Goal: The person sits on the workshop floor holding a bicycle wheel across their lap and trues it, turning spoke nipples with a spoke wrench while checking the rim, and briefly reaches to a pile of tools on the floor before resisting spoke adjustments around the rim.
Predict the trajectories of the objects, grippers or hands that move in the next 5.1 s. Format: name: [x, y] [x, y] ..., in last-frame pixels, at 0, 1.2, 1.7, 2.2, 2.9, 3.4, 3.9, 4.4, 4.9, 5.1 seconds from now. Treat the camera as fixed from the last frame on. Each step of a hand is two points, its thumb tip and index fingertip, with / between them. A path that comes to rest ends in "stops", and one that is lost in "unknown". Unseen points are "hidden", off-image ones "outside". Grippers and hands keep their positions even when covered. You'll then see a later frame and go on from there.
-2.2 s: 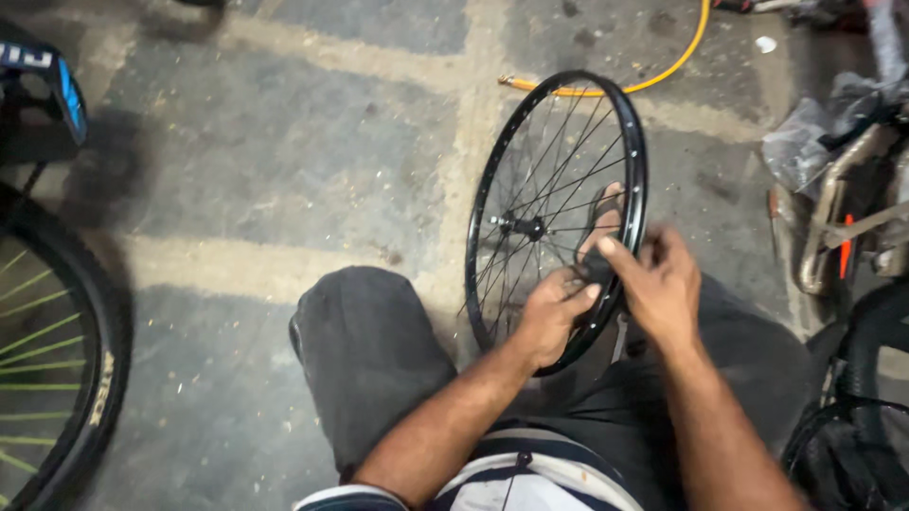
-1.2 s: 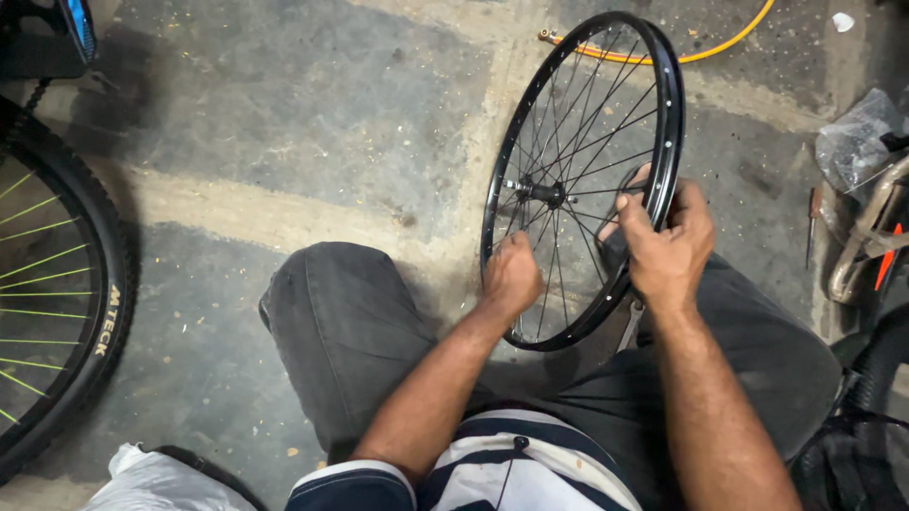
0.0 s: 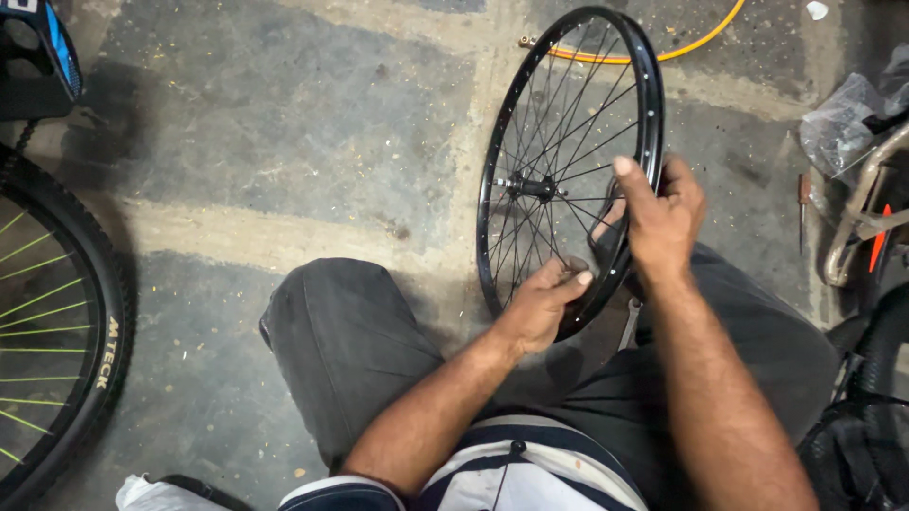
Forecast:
black spoked bicycle wheel without tire: [565, 177] [560, 197] [556, 200] [553, 214] [552, 215] [553, 219] [553, 219] [553, 218] [554, 220] [539, 214]
left hand: [585, 274]/[588, 271] [581, 265]/[585, 262] [577, 260]/[582, 261] [577, 258]/[587, 258] [573, 265]/[580, 250] [576, 264]/[583, 264] [576, 267]/[581, 271] [576, 264]/[579, 268] [576, 268]/[582, 263] [564, 252]/[570, 248]
right hand: [631, 165]/[634, 173] [623, 311]/[621, 298] [592, 286]/[601, 273] [597, 281]/[606, 268] [595, 280]/[596, 256] [594, 289]/[612, 254] [594, 291]/[612, 255] [593, 291]/[613, 254] [597, 287]/[613, 251] [588, 274]/[600, 242]

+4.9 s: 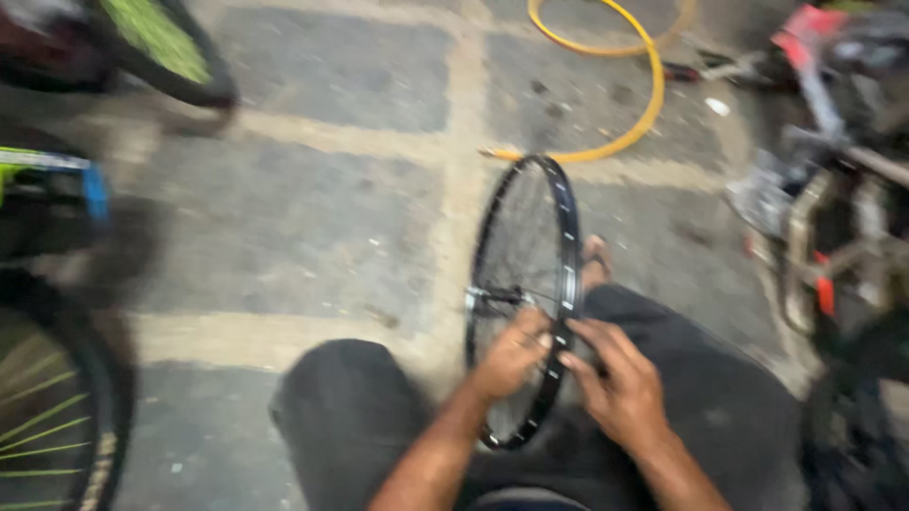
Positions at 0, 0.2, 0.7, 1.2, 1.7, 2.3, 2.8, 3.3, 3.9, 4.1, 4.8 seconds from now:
black spoked bicycle wheel without tire: [523, 299] [511, 295] [511, 281] [518, 281] [544, 299] [548, 294] [549, 294] [550, 296] [550, 298] [541, 296] [559, 285]
left hand: [551, 340]/[556, 335] [539, 327]/[545, 322] [523, 308]/[512, 301] [561, 336]/[568, 328] [575, 354]/[584, 357] [573, 356]/[578, 342] [576, 355]/[581, 343] [579, 353]/[586, 343] [573, 355]/[582, 352] [556, 351]/[561, 351] [541, 357]/[549, 347]
right hand: [567, 354]/[574, 321] [560, 344]/[564, 314] [564, 308]/[570, 280] [584, 305]/[593, 278] [605, 405]/[594, 389] [619, 404]/[613, 396] [607, 385]/[606, 373] [595, 371]/[614, 364] [687, 410]/[681, 400] [829, 485]/[809, 477] outside

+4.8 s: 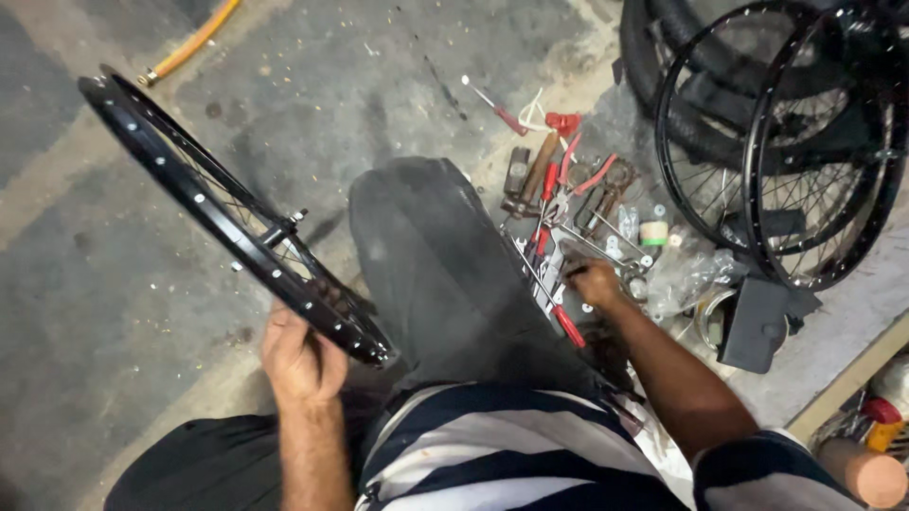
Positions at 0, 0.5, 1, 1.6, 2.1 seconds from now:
black spoked bicycle wheel without tire: [244, 224] [247, 189] [212, 192] [158, 170] [210, 216]
left hand: [297, 307]/[304, 283] [262, 299]/[276, 273] [116, 301]/[175, 300] [32, 218]/[68, 243] [117, 268]/[163, 292]
right hand: [565, 274]/[557, 264] [574, 273]/[581, 263] [559, 350]/[548, 339] [542, 346]/[541, 334] [566, 350]/[567, 338]

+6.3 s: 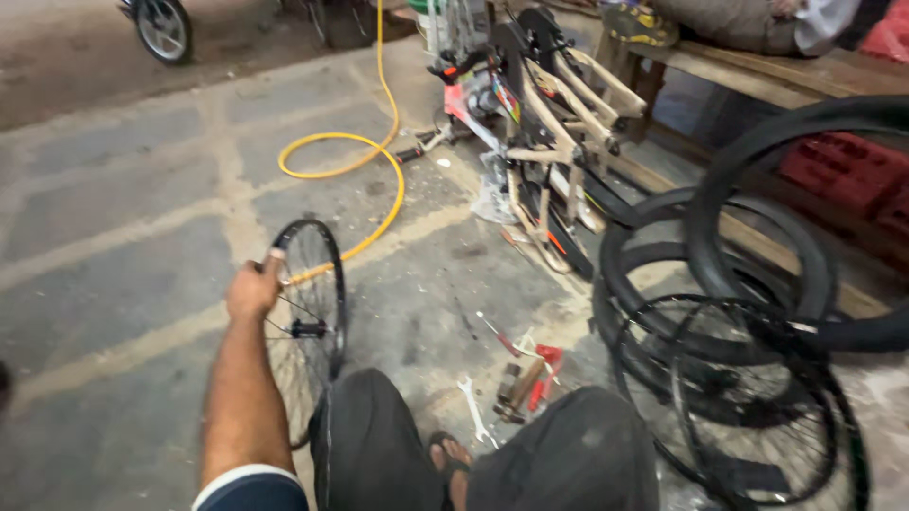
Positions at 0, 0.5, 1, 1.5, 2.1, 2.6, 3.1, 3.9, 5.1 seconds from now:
black spoked bicycle wheel without tire: [305, 329] [291, 337] [256, 369] [300, 375] [329, 212] [394, 330] [371, 334] [366, 331] [330, 350]
round silver spoke wrench: hidden [500, 313] [350, 355] [352, 308] [356, 225] [389, 348] [362, 364] [305, 426] [279, 476]
left hand: [287, 240]/[266, 264] [286, 307]/[262, 302] [245, 413]/[228, 413] [282, 455]/[265, 445] [275, 401]/[269, 384] [242, 333]/[267, 344] [223, 366]/[249, 374] [233, 362]/[257, 376] [149, 437]/[164, 433]
right hand: [819, 481]/[821, 476] [515, 318]/[511, 312] [341, 329]/[347, 337] [324, 336]/[331, 346] [346, 239]/[353, 216] [396, 355]/[381, 341] [353, 381]/[368, 358] [305, 445]/[302, 422] [292, 492]/[279, 476]

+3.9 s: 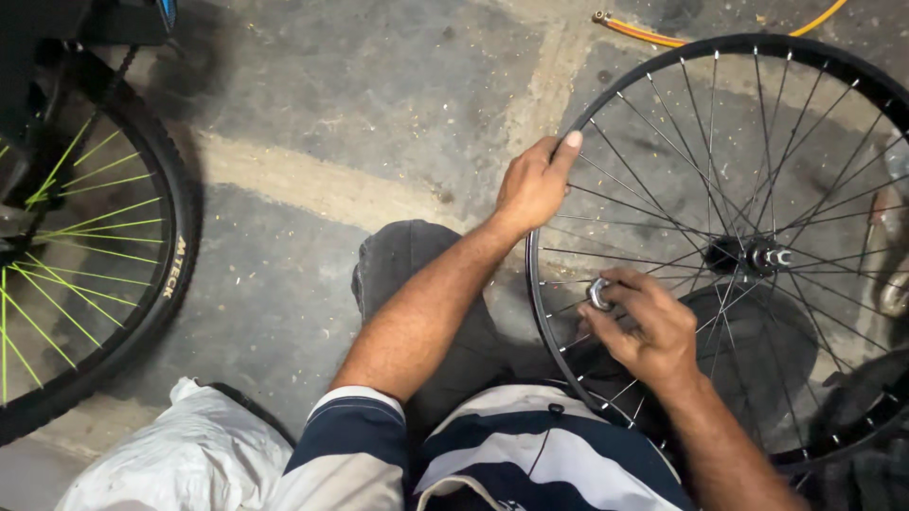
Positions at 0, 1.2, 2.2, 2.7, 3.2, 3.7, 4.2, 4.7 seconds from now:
black spoked bicycle wheel without tire: [739, 255] [688, 240] [536, 245] [547, 252] [555, 246] [551, 251] stops
round silver spoke wrench: [601, 294] [560, 330] [441, 394] [441, 391] [441, 389] [409, 419] [413, 410] [435, 385]
left hand: [575, 138]/[566, 161] [482, 168]/[480, 161] [317, 211]/[333, 214] [334, 211]/[346, 214] [340, 203]/[353, 211] [343, 205]/[354, 216] [346, 209]/[355, 218] [350, 210]/[355, 214]
right hand: [584, 308]/[604, 288] [558, 351]/[564, 333] [448, 411]/[441, 394] [452, 406]/[441, 393] [453, 411]/[440, 396] [423, 424]/[405, 412] [436, 422]/[415, 417] [437, 403]/[434, 360]

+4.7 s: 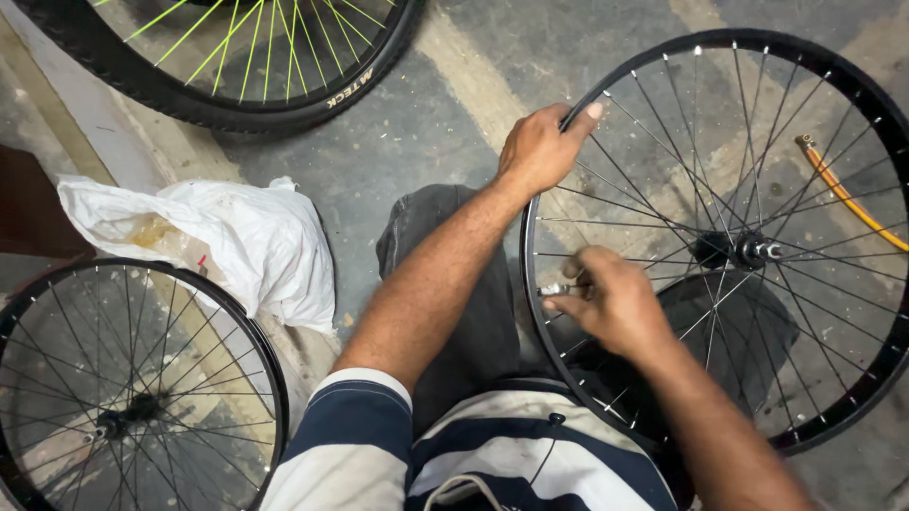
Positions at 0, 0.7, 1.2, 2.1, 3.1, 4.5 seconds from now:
black spoked bicycle wheel without tire: [727, 247] [724, 248] [724, 247] [711, 257] stops
left hand: [598, 110]/[574, 125] [599, 112]/[573, 131] [600, 115]/[574, 132] [583, 121]/[565, 109] stops
right hand: [546, 304]/[567, 270] [556, 300]/[551, 282] [549, 307]/[545, 269] [546, 319]/[542, 298] [537, 327]/[537, 303] [535, 315]/[533, 276]

